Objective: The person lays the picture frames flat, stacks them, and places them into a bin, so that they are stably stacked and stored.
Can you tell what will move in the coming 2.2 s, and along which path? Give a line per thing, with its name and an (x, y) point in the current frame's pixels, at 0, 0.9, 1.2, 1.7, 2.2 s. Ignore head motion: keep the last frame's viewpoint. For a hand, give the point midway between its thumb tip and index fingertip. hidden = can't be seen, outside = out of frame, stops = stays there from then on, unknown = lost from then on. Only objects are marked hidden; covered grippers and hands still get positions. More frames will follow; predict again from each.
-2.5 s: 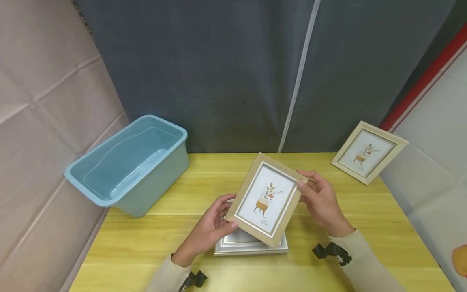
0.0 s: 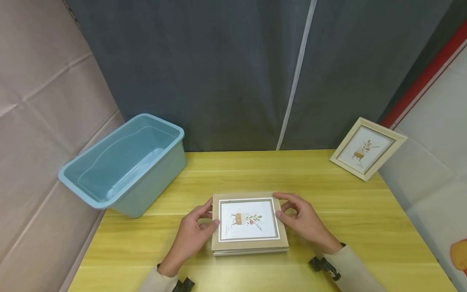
right hand: (275, 206) (276, 207) (280, 202) (308, 177) (338, 157)

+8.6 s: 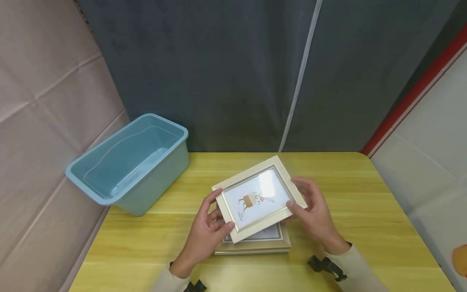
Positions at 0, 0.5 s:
cream picture frame: (258, 199) (255, 211)

